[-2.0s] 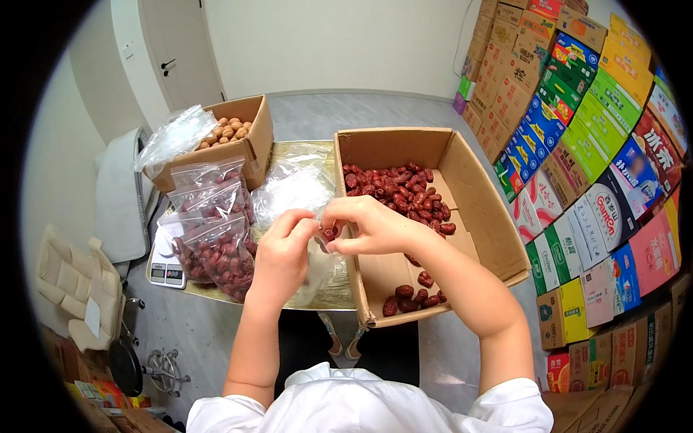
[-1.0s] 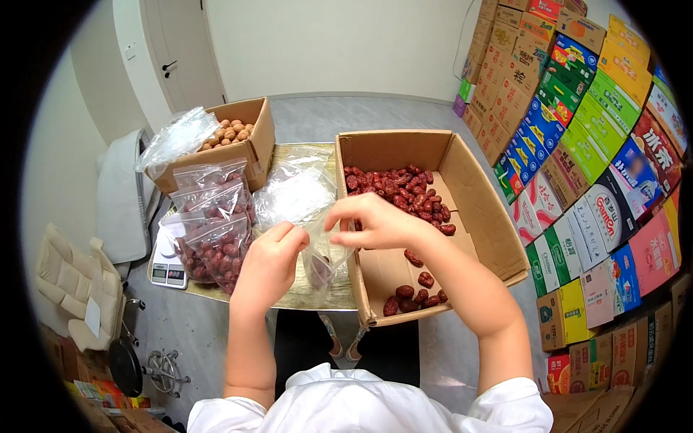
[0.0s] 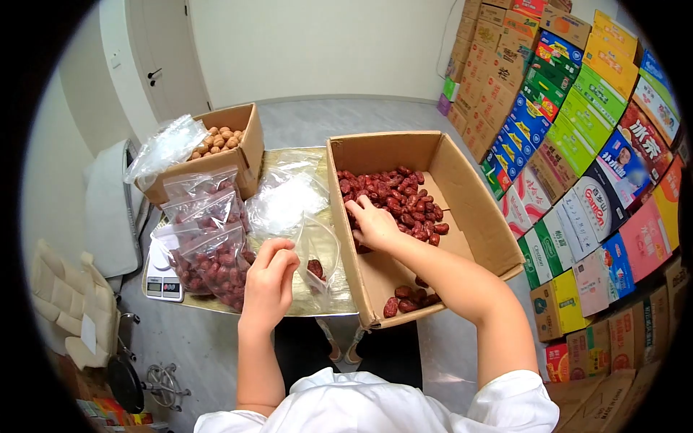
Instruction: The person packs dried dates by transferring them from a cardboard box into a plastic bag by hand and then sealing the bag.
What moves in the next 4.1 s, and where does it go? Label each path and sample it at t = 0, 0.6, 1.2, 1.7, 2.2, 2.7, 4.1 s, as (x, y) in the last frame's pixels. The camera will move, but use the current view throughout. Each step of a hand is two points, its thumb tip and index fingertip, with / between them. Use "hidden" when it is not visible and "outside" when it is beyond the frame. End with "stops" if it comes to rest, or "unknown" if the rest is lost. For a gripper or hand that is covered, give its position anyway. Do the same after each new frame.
handful of dried red dates: hidden hidden (353, 214) (340, 195) (331, 255) hidden hidden
right hand: (359, 231)/(348, 207) (360, 224)/(346, 209) (356, 215)/(348, 206) (349, 197)/(343, 188) (338, 235)/(325, 225) (367, 212)/(365, 206) (361, 234)/(352, 213)

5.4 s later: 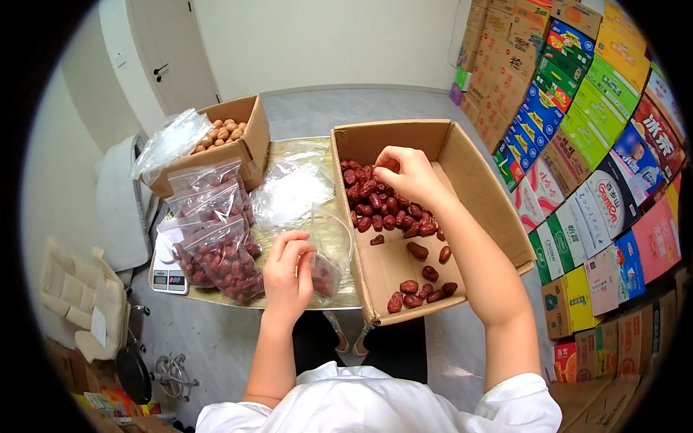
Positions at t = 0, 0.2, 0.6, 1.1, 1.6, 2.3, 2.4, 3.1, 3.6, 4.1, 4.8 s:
handful of dried red dates: hidden hidden hidden hidden hidden (369, 187) (369, 174) (330, 261) hidden hidden hidden
right hand: (379, 172)/(380, 168) (387, 184)/(386, 177) (380, 206)/(360, 185) (378, 206)/(363, 193) (374, 210)/(365, 201) (375, 199)/(366, 177) (367, 189)/(360, 164) (337, 219)/(328, 201) (377, 195)/(374, 192) (372, 232)/(360, 220) (366, 242)/(359, 226)

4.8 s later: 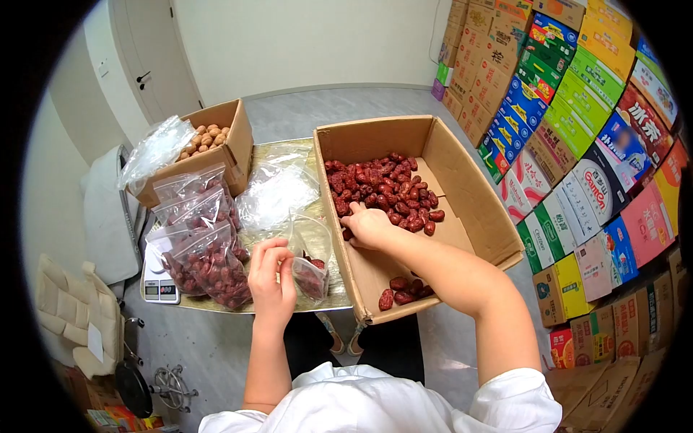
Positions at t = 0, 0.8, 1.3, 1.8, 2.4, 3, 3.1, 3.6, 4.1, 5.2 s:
handful of dried red dates: hidden hidden (354, 223) (323, 205) hidden hidden hidden hidden hidden hidden
handful of dried red dates: hidden hidden hidden hidden hidden hidden hidden (360, 232) (362, 232) (315, 232)
left hand: (286, 259)/(287, 255) (287, 259)/(289, 256) (288, 260)/(288, 257) (286, 256)/(289, 252) (281, 250)/(288, 241) (285, 251)/(291, 244) (283, 250)/(287, 243) (284, 254)/(287, 247) (282, 255)/(286, 247) (288, 257)/(292, 250)
right hand: (353, 241)/(345, 226) (358, 231)/(354, 216) (361, 226)/(355, 217) (332, 211)/(321, 196) (332, 205)/(324, 191) (379, 229)/(372, 222) (375, 234)/(367, 225) (369, 236)/(363, 226) (366, 229)/(360, 226) (328, 246)/(312, 240)

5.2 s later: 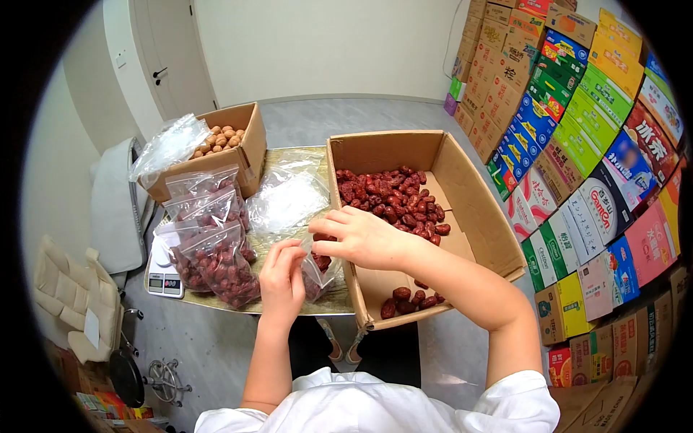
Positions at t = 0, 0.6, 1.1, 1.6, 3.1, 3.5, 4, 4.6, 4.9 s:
handful of dried red dates: hidden hidden hidden (380, 228) (325, 261) hidden hidden hidden hidden
handful of dried red dates: hidden hidden hidden hidden hidden hidden (384, 232) (379, 235) (376, 202)
left hand: (296, 260)/(301, 253) (293, 264)/(297, 257) (290, 261)/(295, 257) (293, 263)/(297, 257) (306, 250)/(307, 245) (284, 242)/(285, 242) (311, 280)/(314, 266) (303, 234)/(298, 243) (293, 256)/(299, 258)
right hand: (336, 252)/(321, 245) (405, 210)/(404, 202) (386, 223)/(377, 212) (385, 231)/(376, 221) (342, 228)/(333, 214) (400, 222)/(396, 213) (395, 230)/(376, 219) (387, 233)/(375, 229) (380, 207)/(370, 194)

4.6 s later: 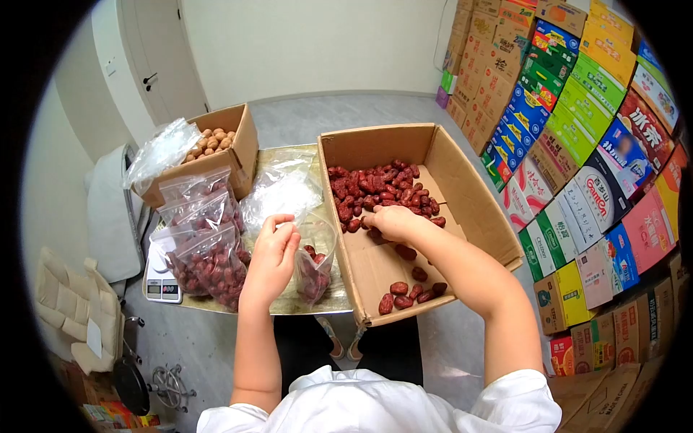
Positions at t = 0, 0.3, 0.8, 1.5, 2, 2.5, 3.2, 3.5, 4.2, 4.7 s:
handful of dried red dates: (374, 231) (369, 197) (321, 218) (310, 253) hidden hidden hidden hidden hidden hidden
handful of dried red dates: hidden hidden hidden hidden hidden hidden hidden (391, 203) (327, 226) hidden
left hand: (296, 233)/(292, 242) (287, 255)/(293, 257) (291, 237)/(294, 237) (280, 250)/(286, 249) (280, 255)/(287, 253) (282, 264)/(288, 260) (282, 266)/(288, 262) (281, 265)/(288, 262) (290, 261)/(297, 256) (288, 263)/(295, 259)
right hand: (382, 228)/(369, 225) (373, 203)/(363, 189) (329, 225)/(315, 208) (340, 248)/(323, 245) (348, 198)/(348, 192) (401, 214)/(387, 196) (390, 211)/(380, 203) (393, 204)/(389, 201) (323, 240)/(309, 222) (361, 193)/(361, 185)

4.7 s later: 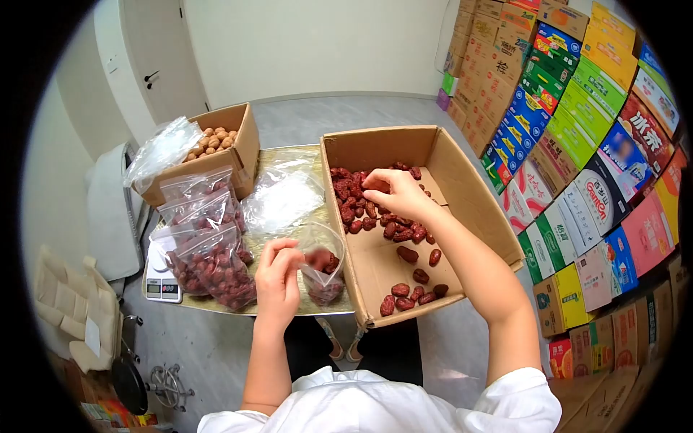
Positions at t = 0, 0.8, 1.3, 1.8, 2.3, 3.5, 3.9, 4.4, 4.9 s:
handful of dried red dates: hidden hidden hidden (377, 229) (378, 229) (324, 257) hidden hidden hidden
right hand: (365, 194)/(364, 186) (390, 234)/(379, 223) (390, 235)/(374, 225) (389, 237)/(371, 225) (392, 238)/(372, 224) (328, 246)/(314, 224) (378, 192)/(379, 186) (392, 224)/(384, 212) (393, 225)/(381, 215)

